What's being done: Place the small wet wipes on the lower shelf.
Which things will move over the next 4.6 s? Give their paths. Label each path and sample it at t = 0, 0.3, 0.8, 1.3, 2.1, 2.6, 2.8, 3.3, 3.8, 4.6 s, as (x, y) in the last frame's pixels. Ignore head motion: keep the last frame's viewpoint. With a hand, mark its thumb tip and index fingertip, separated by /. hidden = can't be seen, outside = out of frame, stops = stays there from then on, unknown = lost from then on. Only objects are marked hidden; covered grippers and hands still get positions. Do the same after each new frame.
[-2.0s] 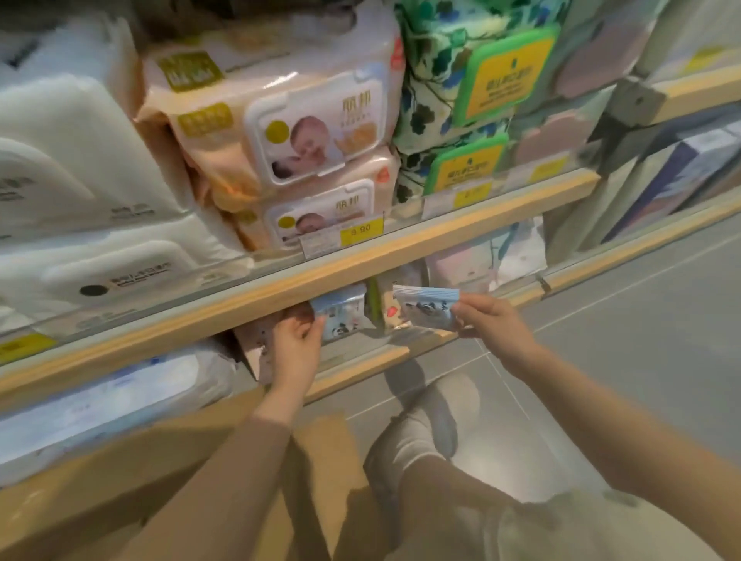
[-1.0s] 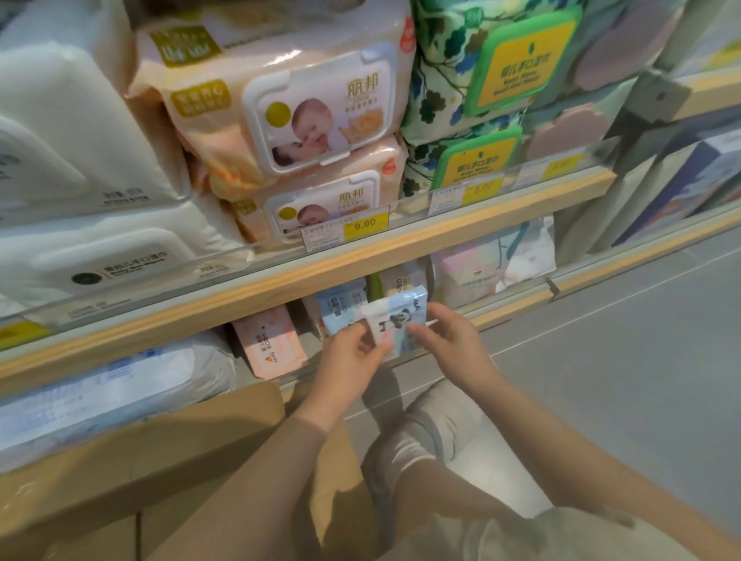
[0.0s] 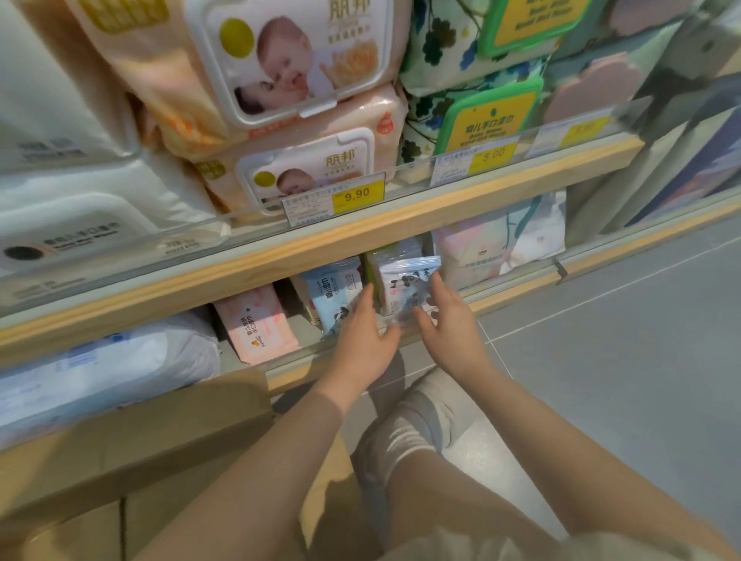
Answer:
small cream cartoon wipes pack: hidden hidden outside outside outside (204, 529) (226, 515) (227, 520) (323, 335) (327, 298)
small cream cartoon wipes pack: hidden hidden hidden outside outside outside outside outside (150, 451) (225, 415)
left hand: (396, 319)/(372, 277) (321, 330)/(318, 298) (125, 475)/(131, 414) outside/(3, 499) outside outside outside outside (167, 436)/(160, 404) (226, 417)/(215, 394)
right hand: (416, 303)/(424, 273) (419, 299)/(427, 270) (256, 391)/(262, 342) outside outside/(168, 549) (245, 489)/(253, 473) (258, 480)/(269, 462) (259, 476)/(261, 454) (350, 322)/(344, 314) (357, 288)/(354, 284)

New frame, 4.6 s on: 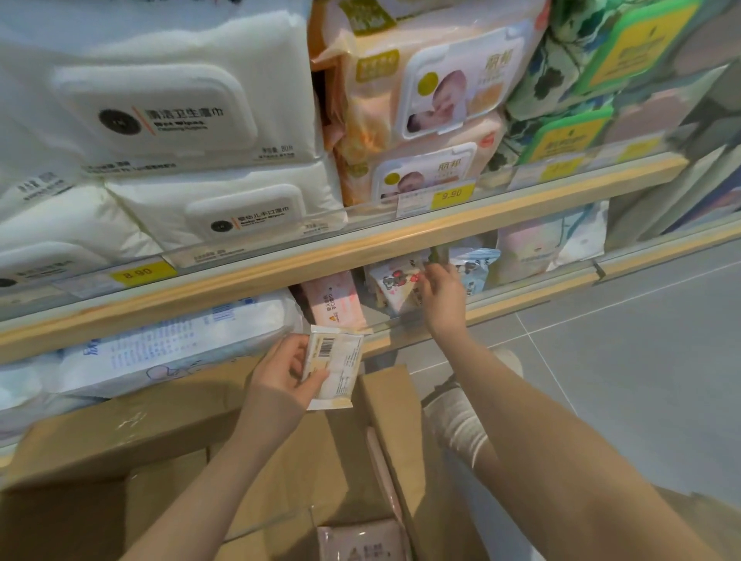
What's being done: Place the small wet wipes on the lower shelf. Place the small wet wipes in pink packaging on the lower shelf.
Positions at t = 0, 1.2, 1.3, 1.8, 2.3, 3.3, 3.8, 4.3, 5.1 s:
small cream cartoon wipes pack: (332, 368) (482, 312) (495, 279) (468, 280) (471, 273) (464, 275) stops
small pink wipes pack: (383, 474) (383, 474) (383, 474) (383, 474) (383, 474) (383, 474) (375, 447) (365, 451) (242, 475)
left hand: (324, 373)/(321, 352) (445, 340)/(447, 308) (424, 336)/(422, 303) (422, 332)/(394, 290) (423, 329)/(396, 283) (232, 429)/(222, 383) (219, 477)/(200, 409) (224, 477)/(201, 408) (202, 517)/(203, 481)
right hand: (425, 276)/(420, 273) (490, 301)/(483, 295) (505, 277)/(495, 264) (472, 275)/(504, 251) (454, 277)/(486, 265) (374, 394)/(378, 365) (355, 501)/(355, 433) (357, 485)/(355, 445) (260, 557)/(241, 560)

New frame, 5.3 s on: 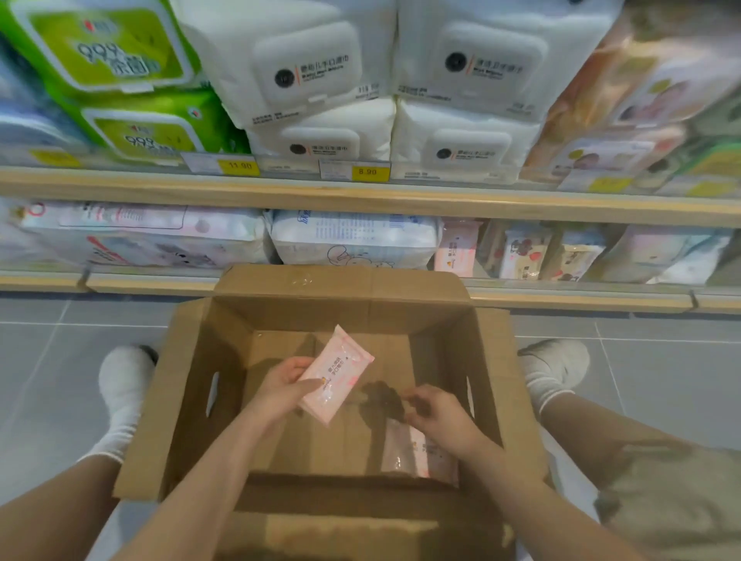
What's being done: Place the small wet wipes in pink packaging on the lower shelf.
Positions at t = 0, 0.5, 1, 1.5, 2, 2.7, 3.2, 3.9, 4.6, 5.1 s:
small pink wipes pack: (333, 374) (332, 397) (333, 399) (335, 397) (370, 308) (396, 295) (400, 294) (405, 293) (497, 246) (452, 256)
small pink wipes pack: (419, 453) (405, 451) (412, 461) (404, 447) (461, 264) (457, 251) (451, 254) (451, 248) (458, 243) hidden
left hand: (320, 385)/(320, 366) (318, 408)/(317, 392) (318, 412)/(317, 393) (319, 411)/(319, 391) (350, 323)/(351, 302) (381, 301)/(374, 288) (384, 301)/(379, 288) (390, 300)/(385, 285) (433, 317)/(426, 288) (423, 325)/(427, 292)
right hand: (402, 417)/(395, 396) (414, 443)/(412, 424) (424, 446)/(413, 429) (409, 441)/(411, 434) (476, 271)/(487, 265) (466, 247)/(473, 257) (459, 254)/(468, 259) (461, 259)/(473, 251) (511, 250)/(507, 242) (467, 259)/(468, 262)

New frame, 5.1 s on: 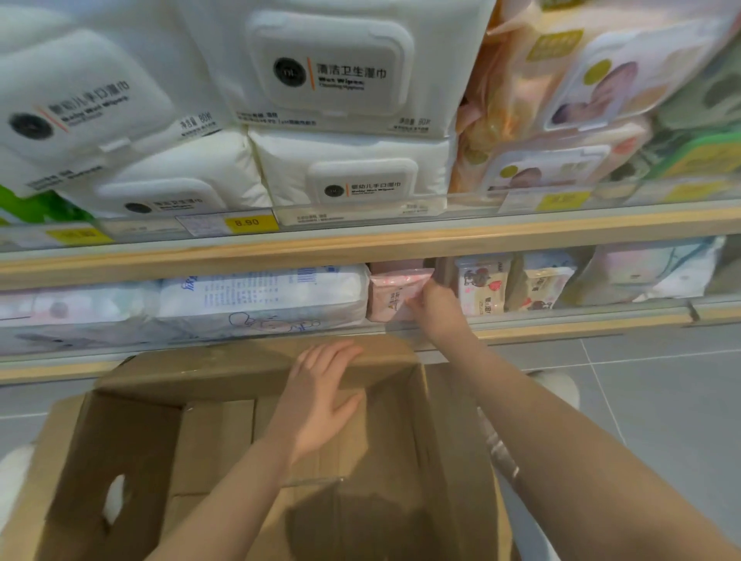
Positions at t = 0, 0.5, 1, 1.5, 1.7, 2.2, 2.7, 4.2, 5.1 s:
small cream cartoon wipes pack: (482, 287) (482, 287) (482, 287) (482, 287) (482, 287) (482, 287) (482, 287) (463, 284) (470, 288)
left hand: (360, 394)/(363, 350) (363, 391)/(359, 351) (546, 331)/(536, 288) (543, 330)/(532, 270) (530, 329)/(532, 279) (551, 323)/(517, 270) (498, 325)/(503, 299) (451, 305)/(432, 286) (399, 335)/(375, 290)
right hand: (415, 296)/(419, 298) (405, 297)/(417, 300) (581, 285)/(584, 287) (548, 276)/(554, 281) (546, 276)/(550, 285) (541, 274)/(542, 288) (547, 301)/(559, 278) (482, 294)/(490, 285) (413, 290)/(420, 301)

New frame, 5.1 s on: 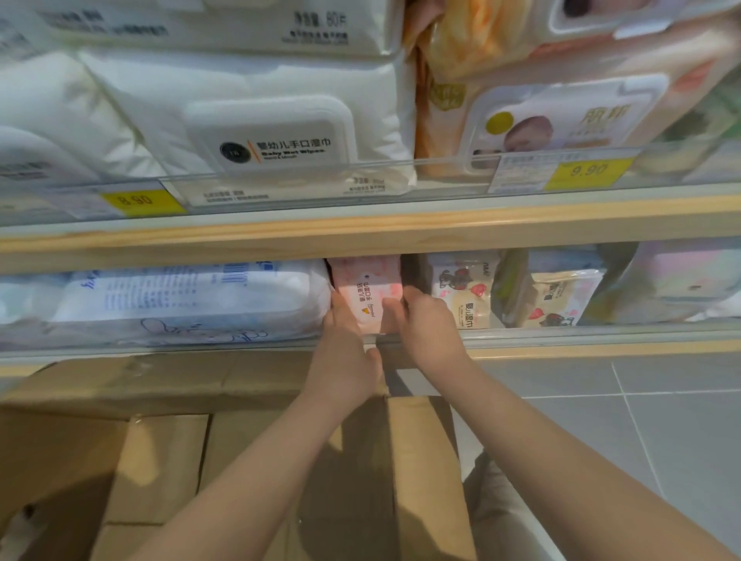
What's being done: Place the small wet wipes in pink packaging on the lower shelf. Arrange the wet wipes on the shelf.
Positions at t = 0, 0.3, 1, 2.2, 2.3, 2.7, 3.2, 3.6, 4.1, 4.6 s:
left hand: (371, 350)/(345, 292) (373, 347)/(344, 293) outside outside unknown
right hand: (390, 295)/(400, 309) (385, 293)/(395, 309) (728, 162)/outside outside unknown

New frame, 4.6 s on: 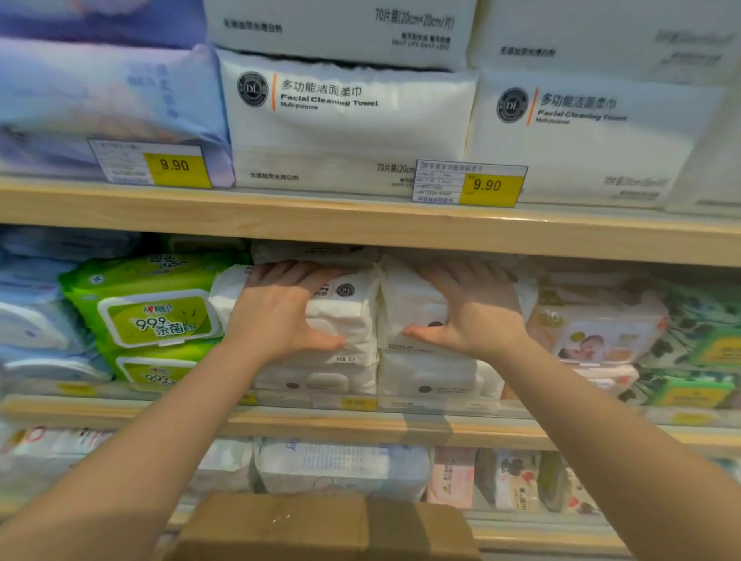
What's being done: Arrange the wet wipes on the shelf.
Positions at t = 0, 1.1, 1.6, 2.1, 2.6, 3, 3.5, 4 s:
large white baby wipes pack: (299, 310) (313, 300) (307, 309) (309, 313) (311, 305) (304, 307) (289, 311) (303, 307)
left hand: (346, 339)/(334, 272) (208, 293)/(199, 272) (281, 373)/(229, 322) (284, 357)/(257, 356) (287, 343)/(244, 347) (282, 335)/(246, 348) (212, 317)/(183, 329) (207, 317)/(191, 253)
right hand: (403, 327)/(423, 274) (259, 324)/(275, 270) (343, 394)/(350, 329) (333, 369)/(366, 378) (347, 348)/(361, 367) (348, 326)/(374, 377) (293, 324)/(321, 332) (246, 333)/(257, 274)

